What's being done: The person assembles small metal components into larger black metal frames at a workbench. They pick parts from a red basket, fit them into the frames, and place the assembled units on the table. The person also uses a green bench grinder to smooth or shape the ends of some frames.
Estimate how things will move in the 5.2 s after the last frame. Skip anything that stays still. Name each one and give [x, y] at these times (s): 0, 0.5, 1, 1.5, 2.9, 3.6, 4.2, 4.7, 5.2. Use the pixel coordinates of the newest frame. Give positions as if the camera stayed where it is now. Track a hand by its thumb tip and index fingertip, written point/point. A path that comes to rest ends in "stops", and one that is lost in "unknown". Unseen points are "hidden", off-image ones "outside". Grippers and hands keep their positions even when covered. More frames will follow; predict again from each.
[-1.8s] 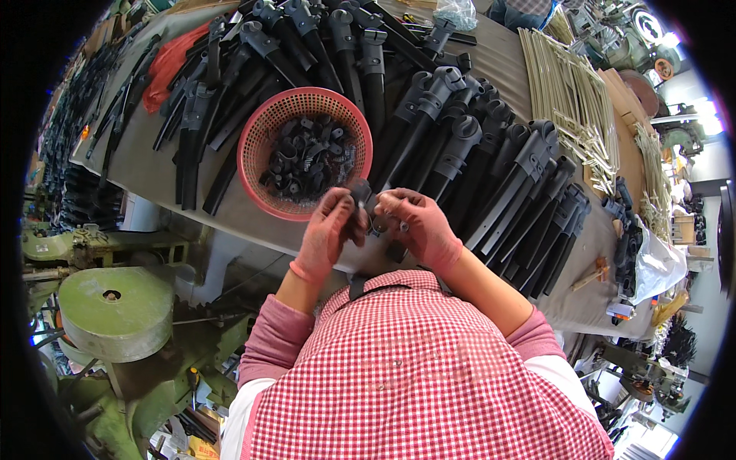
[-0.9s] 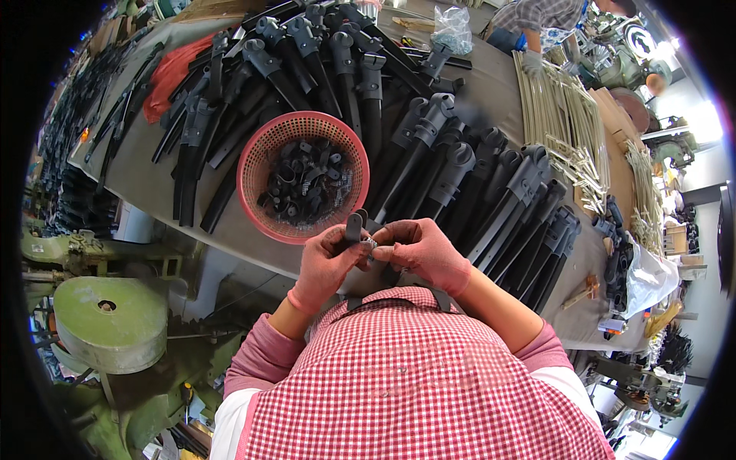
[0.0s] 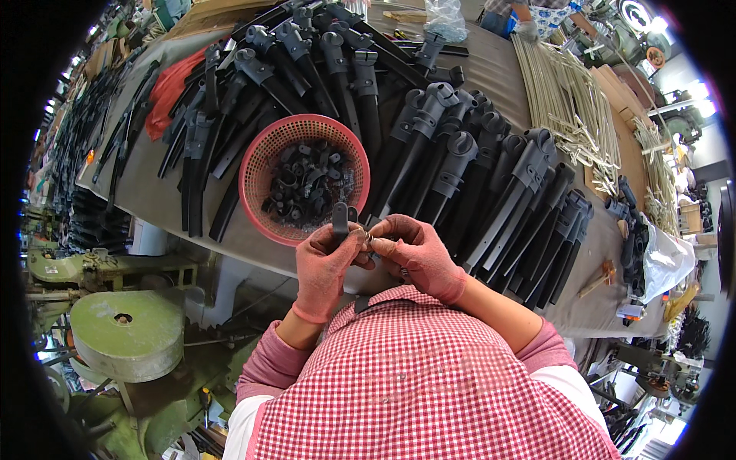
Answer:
small black U-shaped clip: [342, 220] [354, 236] [345, 277] [326, 262] [335, 247] stops
small black U-shaped clip: hidden hidden hidden hidden [326, 190] [346, 247] [317, 259] [316, 252] [316, 245]
left hand: [355, 233]/[361, 228] [348, 248]/[354, 235] [344, 286]/[347, 285] [336, 269]/[328, 261] [325, 200]/[326, 199] [342, 256]/[345, 252] [330, 259]/[318, 244] [281, 229]/[276, 221] [316, 212]/[321, 210]
right hand: [380, 244]/[373, 234] [372, 252]/[369, 250] [349, 277]/[350, 282] [351, 247]/[355, 237] [357, 202]/[356, 197] [355, 269]/[358, 253] [371, 285]/[378, 276] [309, 262]/[317, 254] [384, 247]/[379, 251]

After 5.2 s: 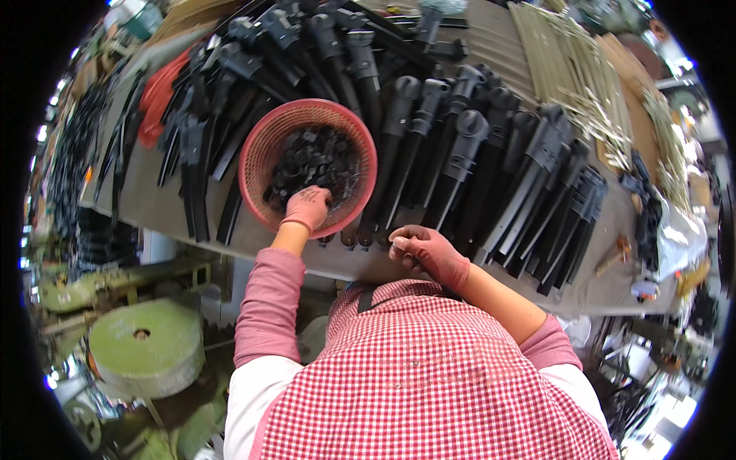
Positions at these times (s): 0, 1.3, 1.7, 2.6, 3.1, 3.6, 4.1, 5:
small black U-shaped clip: hidden hidden hidden [363, 236] [366, 231] [383, 236] [363, 225] [370, 230]
small silver coil spring: hidden [395, 271] [415, 249] [391, 239] [389, 243] [399, 250] [393, 233] hidden
left hand: [323, 204]/[328, 201] [337, 270]/[327, 260] [325, 213]/[322, 207] [378, 241]/[376, 248] [374, 229]/[377, 241] [390, 251]/[392, 241] [378, 229]/[377, 228] [387, 222]/[386, 230]
right hand: [397, 239]/[392, 243] [400, 263]/[392, 254] [419, 232]/[412, 234] [406, 248]/[399, 227] [404, 238]/[390, 233] [408, 262]/[398, 259] [401, 259]/[408, 251] [403, 230]/[396, 221]

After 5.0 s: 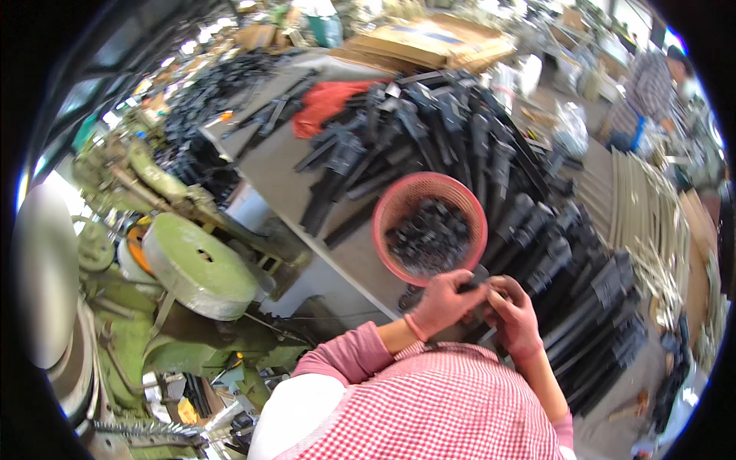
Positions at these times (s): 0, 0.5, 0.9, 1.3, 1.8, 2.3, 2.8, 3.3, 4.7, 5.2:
small black U-shaped clip: [475, 279] [486, 294] [448, 312] [416, 320] [420, 312] stops
small black U-shaped clip: hidden hidden hidden hidden [410, 246] [444, 268] [437, 261] [457, 300] [435, 324] [435, 324]
small black U-shaped clip: hidden hidden hidden hidden hidden hidden hidden hidden [421, 248] [460, 295]
left hand: [484, 284]/[478, 291] [474, 300]/[479, 298] [440, 316]/[445, 308] [404, 266]/[403, 264] [411, 251]/[411, 247] [450, 283]/[458, 274] [450, 277]/[454, 275] [452, 306]/[457, 303] [421, 249]/[426, 247] [450, 301]/[456, 298]
right hand: [493, 292]/[489, 287] [493, 300]/[486, 299] [445, 332]/[447, 320] [414, 334]/[420, 328] [468, 304]/[465, 315] [479, 280]/[470, 289] [474, 293]/[467, 294] [469, 304]/[464, 301] [493, 311]/[487, 307] [467, 305]/[464, 299]

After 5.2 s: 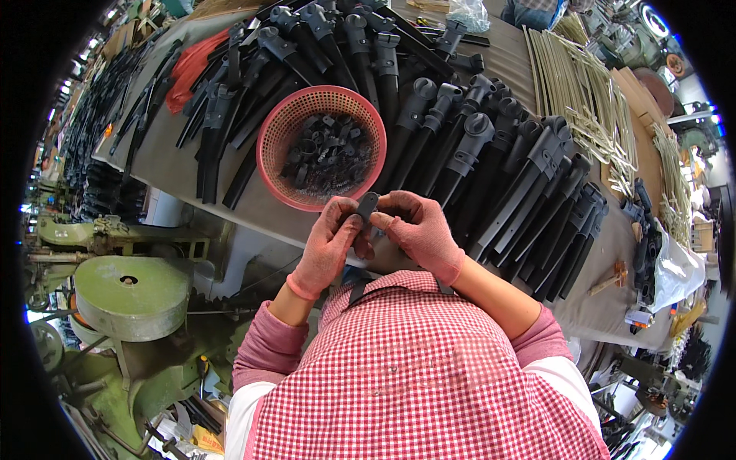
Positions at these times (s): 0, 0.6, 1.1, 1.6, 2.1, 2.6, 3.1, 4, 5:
small black U-shaped clip: [366, 207] [382, 261] [385, 247] [385, 247] [385, 247] [385, 247] [385, 247] hidden hidden
small black U-shaped clip: hidden hidden [346, 159] [387, 196] [362, 216] [287, 220] hidden hidden [285, 220]
small silver coil spring: hidden hidden hidden hidden hidden hidden hidden [347, 167] [362, 178]
left hand: [357, 218]/[363, 212] [337, 199]/[342, 190] [346, 175]/[347, 171] [376, 213]/[385, 208] [357, 229]/[362, 222] [299, 234]/[294, 226] [327, 192]/[332, 189] [340, 172]/[344, 160] [334, 183]/[349, 183]
right hand: [376, 216]/[372, 209] [382, 272]/[389, 263] [408, 236]/[400, 236] [393, 216]/[389, 213] [371, 230]/[367, 230] [352, 195]/[353, 186] [358, 193]/[363, 185] [362, 162]/[357, 170] [360, 191]/[356, 182]

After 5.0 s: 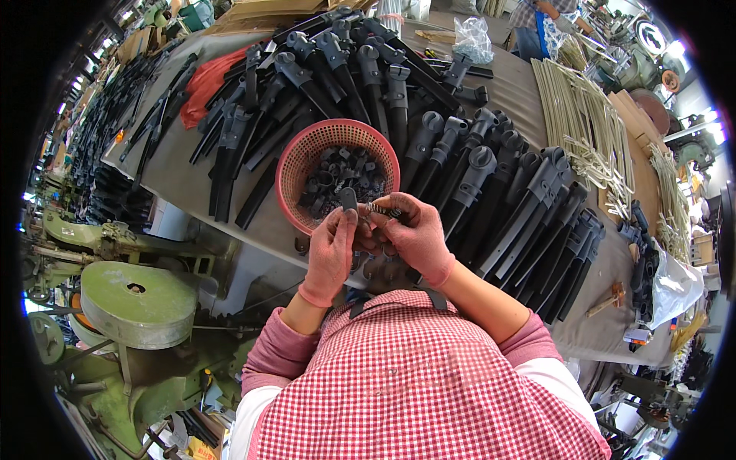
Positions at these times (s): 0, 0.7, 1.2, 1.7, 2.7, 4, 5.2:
small black U-shaped clip: [302, 244] [302, 244] [299, 245] [294, 242] [279, 234] stops
small black U-shaped clip: [348, 200] [359, 250] [312, 261] [299, 242] stops
small black U-shaped clip: hidden hidden hidden [327, 185] [347, 213] [361, 261] [345, 258]
left hand: [352, 212]/[366, 212] [362, 260]/[365, 252] [306, 258]/[301, 247] [319, 212]/[322, 212] [361, 226]/[368, 218] [353, 269]/[360, 269] [334, 268]/[340, 254]
right hand: [376, 220]/[372, 211] [372, 282]/[371, 259] [322, 281]/[326, 270] [337, 267]/[338, 263] [378, 228]/[372, 234] [367, 263]/[363, 260] [350, 266]/[342, 263]

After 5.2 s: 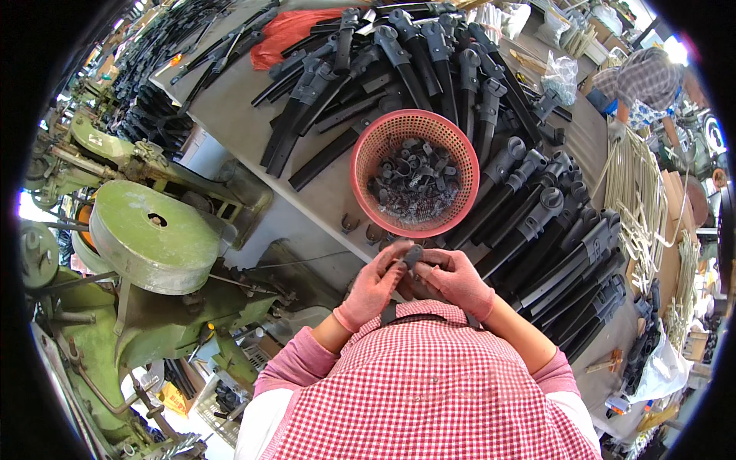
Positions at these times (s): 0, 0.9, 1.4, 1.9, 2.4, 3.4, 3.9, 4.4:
small black U-shaped clip: hidden hidden [447, 211] [439, 244] [437, 237] [428, 264] [444, 267] [467, 279]
small silver coil spring: hidden [453, 261] [472, 244] [456, 261] [464, 254] hidden hidden hidden
left hand: [398, 264]/[406, 251] [383, 200]/[375, 194] [444, 223]/[448, 224] [451, 262]/[456, 253] [449, 255]/[455, 248] [417, 270]/[422, 266] [430, 271]/[438, 271] [453, 277]/[458, 278]
right hand: [418, 267]/[409, 262] [468, 259]/[457, 257] [484, 250]/[472, 244] [465, 269]/[453, 261] [474, 265]/[465, 256] [436, 281]/[433, 272] [453, 271]/[449, 270] [458, 298]/[465, 287]

